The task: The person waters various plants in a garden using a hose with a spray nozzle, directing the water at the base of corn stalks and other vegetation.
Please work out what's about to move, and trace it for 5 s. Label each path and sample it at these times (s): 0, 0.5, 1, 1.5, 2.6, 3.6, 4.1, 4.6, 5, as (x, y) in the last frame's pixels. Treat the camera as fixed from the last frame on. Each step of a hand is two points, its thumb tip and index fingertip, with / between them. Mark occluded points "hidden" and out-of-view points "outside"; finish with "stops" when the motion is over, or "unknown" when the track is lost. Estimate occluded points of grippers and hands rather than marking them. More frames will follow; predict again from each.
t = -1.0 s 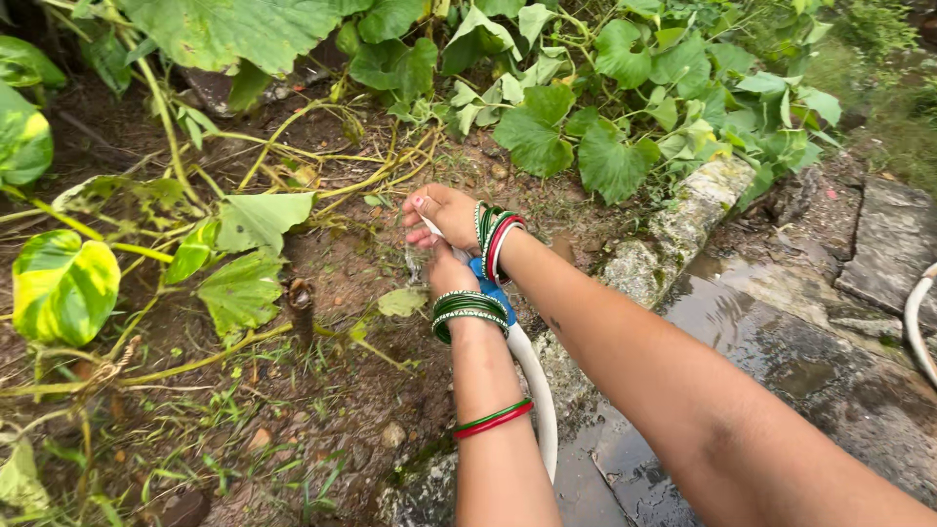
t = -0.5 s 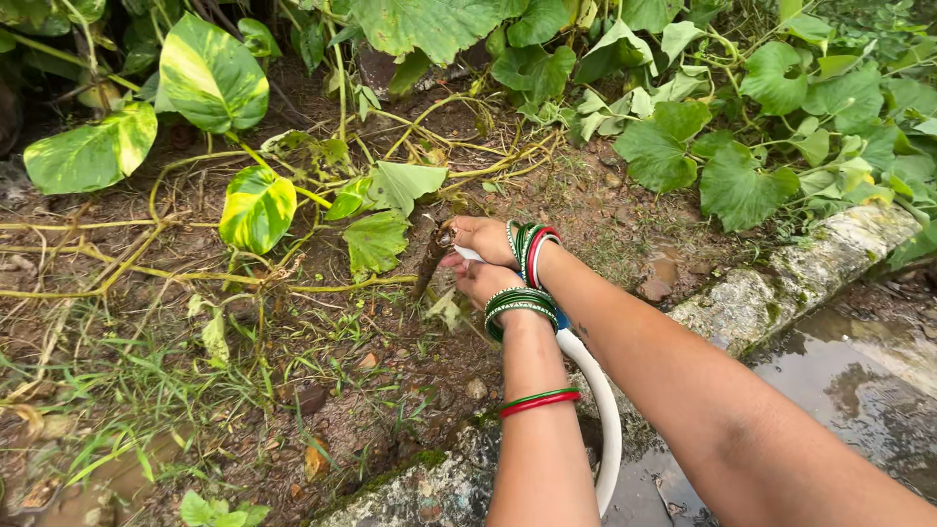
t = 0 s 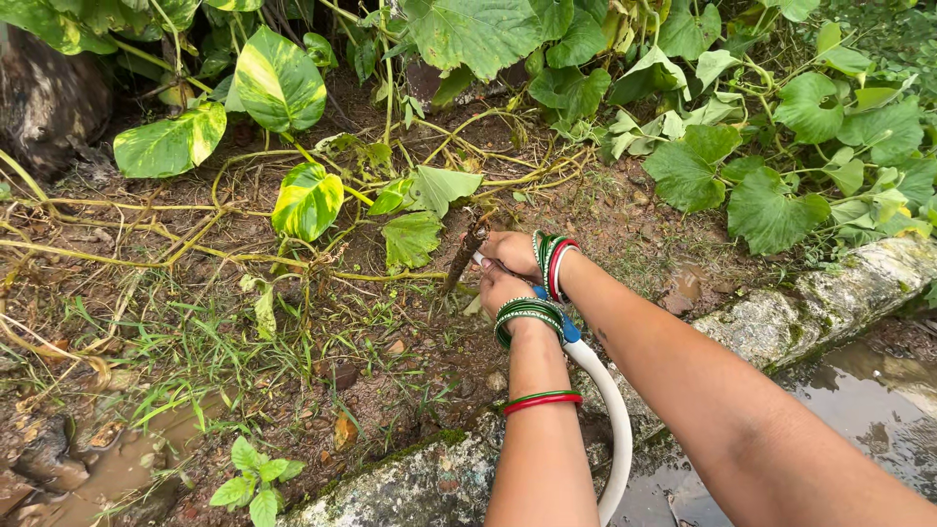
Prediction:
white hose with blue-valve nozzle: (578, 350) (546, 339) (554, 353) (551, 357) (543, 356) (541, 360) (541, 360) (543, 356) (538, 363)
left hand: (482, 260)/(501, 261) (464, 259)/(489, 269) (471, 273)/(492, 288) (467, 284)/(473, 295) (443, 279)/(436, 294) (448, 284)/(445, 298) (447, 284)/(444, 296) (456, 280)/(459, 286) (437, 279)/(449, 293)
right hand: (486, 259)/(485, 263) (495, 267)/(478, 265) (524, 301)/(501, 290) (515, 306)/(495, 310) (507, 307)/(498, 302) (507, 308)/(494, 312) (508, 308)/(494, 311) (512, 305)/(497, 308) (504, 311)/(489, 312)

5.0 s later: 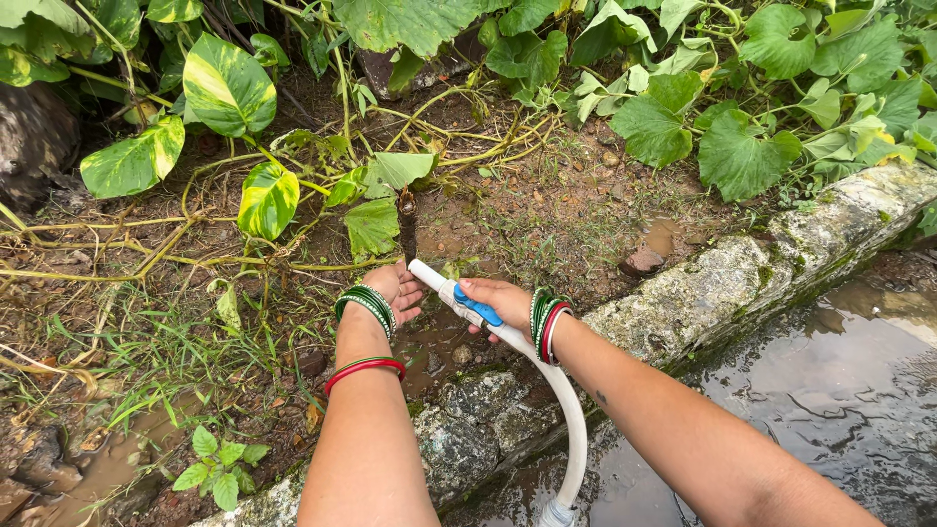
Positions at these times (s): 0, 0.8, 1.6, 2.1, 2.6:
white hose with blue-valve nozzle: (504, 331) (451, 317) (456, 311) (485, 320) (547, 342)
left hand: (402, 260)/(419, 273) (339, 245)/(348, 258) (375, 272)/(375, 278) (436, 267)/(434, 279) (492, 267)/(457, 275)
right hand: (462, 283)/(454, 287) (398, 268)/(389, 275) (407, 262)/(401, 269) (443, 272)/(435, 280) (503, 274)/(487, 274)

